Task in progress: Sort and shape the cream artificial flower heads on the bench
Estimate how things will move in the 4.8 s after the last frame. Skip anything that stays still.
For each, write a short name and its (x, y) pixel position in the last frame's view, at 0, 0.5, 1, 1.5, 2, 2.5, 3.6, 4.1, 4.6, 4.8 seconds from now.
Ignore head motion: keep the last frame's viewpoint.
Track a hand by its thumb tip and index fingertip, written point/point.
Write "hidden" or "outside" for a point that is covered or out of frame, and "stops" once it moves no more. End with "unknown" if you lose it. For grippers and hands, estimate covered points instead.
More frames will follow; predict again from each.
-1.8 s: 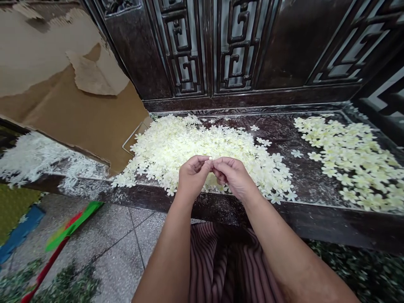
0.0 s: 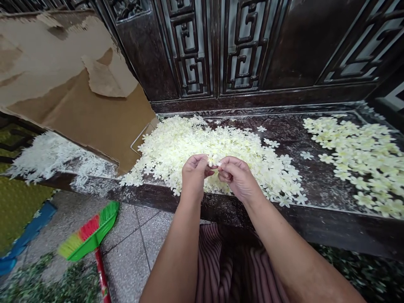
cream artificial flower head: (212, 161) (213, 160) (221, 162) (220, 160) (220, 160) (221, 161) (215, 160) (219, 164) (191, 163) (216, 161)
left hand: (208, 156)/(203, 158) (212, 158)/(212, 159) (219, 165)/(223, 160) (221, 164)/(222, 161) (220, 164)/(222, 162) (220, 165)/(221, 162) (210, 155)/(207, 159) (221, 165)/(218, 167) (200, 156)/(199, 163) (215, 161)/(215, 165)
right hand: (220, 167)/(222, 170) (216, 161)/(218, 168) (219, 163)/(224, 170) (219, 161)/(223, 170) (220, 162)/(224, 170) (221, 166)/(224, 169) (227, 166)/(231, 166) (219, 168)/(223, 173) (228, 156)/(231, 163) (218, 162)/(221, 169)

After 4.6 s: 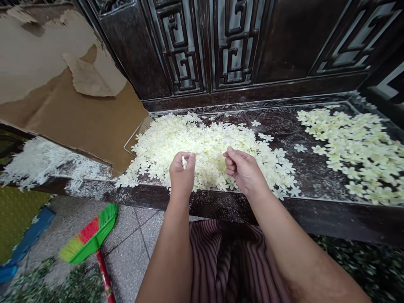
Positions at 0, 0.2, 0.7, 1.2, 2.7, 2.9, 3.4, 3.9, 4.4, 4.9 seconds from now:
cream artificial flower head: (184, 162) (210, 158) (218, 160) (214, 161) (216, 161) (216, 162) (217, 161) (218, 160) (214, 160) (214, 161)
left hand: (194, 154)/(193, 160) (209, 158)/(209, 163) (216, 161)/(217, 160) (213, 159)/(213, 165) (214, 161)/(216, 164) (214, 161)/(217, 163) (214, 161)/(215, 163) (219, 163)/(218, 166) (215, 156)/(211, 162) (216, 157)/(207, 164)
right hand: (221, 153)/(224, 159) (210, 159)/(215, 166) (214, 165)/(220, 173) (211, 162)/(217, 170) (217, 159)/(219, 166) (217, 160)/(221, 166) (218, 161)/(220, 165) (216, 160)/(222, 165) (212, 160)/(220, 167) (214, 160)/(216, 166)

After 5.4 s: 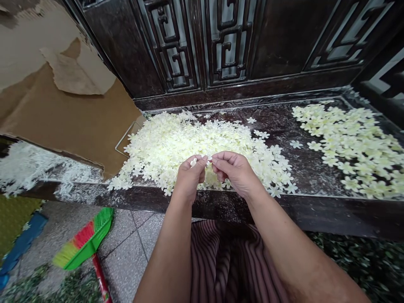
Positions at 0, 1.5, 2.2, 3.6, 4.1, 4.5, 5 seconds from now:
cream artificial flower head: (209, 159) (200, 158) (212, 159) stops
left hand: (211, 157)/(202, 164) (193, 151)/(200, 153) (210, 163)/(211, 153) (211, 163)/(212, 159) stops

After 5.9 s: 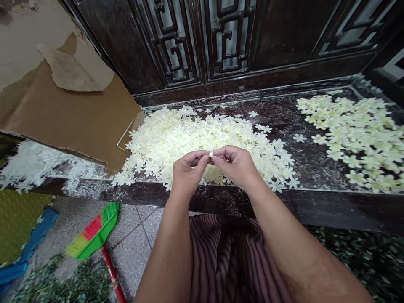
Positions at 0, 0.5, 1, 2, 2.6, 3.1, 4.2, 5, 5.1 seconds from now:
left hand: (210, 157)/(210, 153) (209, 157)/(210, 155) (210, 157)/(210, 157) (210, 160)/(210, 159) stops

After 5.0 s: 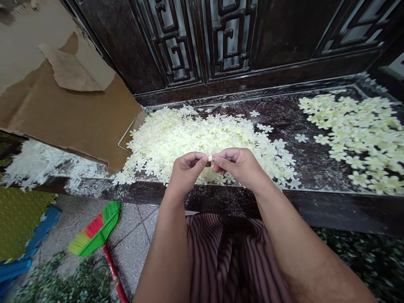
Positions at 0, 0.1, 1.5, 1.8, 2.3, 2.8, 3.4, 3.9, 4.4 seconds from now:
cream artificial flower head: (210, 157) (210, 157) (215, 153) (214, 151) (212, 155) (214, 157) (214, 158) (216, 154) (218, 154)
left hand: (211, 159)/(210, 161) (211, 159)/(211, 162) (213, 156)/(213, 158) (222, 156)/(217, 157) (217, 157)/(216, 167) (215, 157)/(214, 170) (216, 160)/(214, 172) (219, 157)/(214, 155) (220, 155)/(219, 152)
right hand: (207, 160)/(212, 165) (206, 161)/(211, 164) (213, 153)/(222, 157) (214, 152)/(221, 159) (216, 156)/(218, 159) (215, 157)/(217, 158) (217, 158)/(219, 160) stops

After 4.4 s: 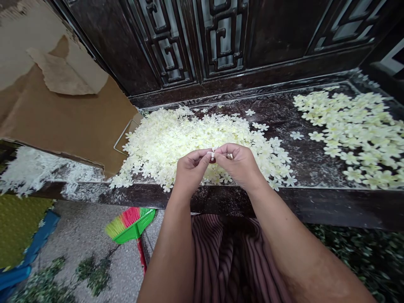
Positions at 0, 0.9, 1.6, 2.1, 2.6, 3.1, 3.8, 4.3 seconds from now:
left hand: (215, 156)/(215, 153) (214, 150)/(211, 157) (212, 151)/(208, 154) (210, 151)/(207, 155) (211, 151)/(206, 157) (211, 153)/(210, 154) (209, 156)/(215, 154) (211, 156)/(216, 154)

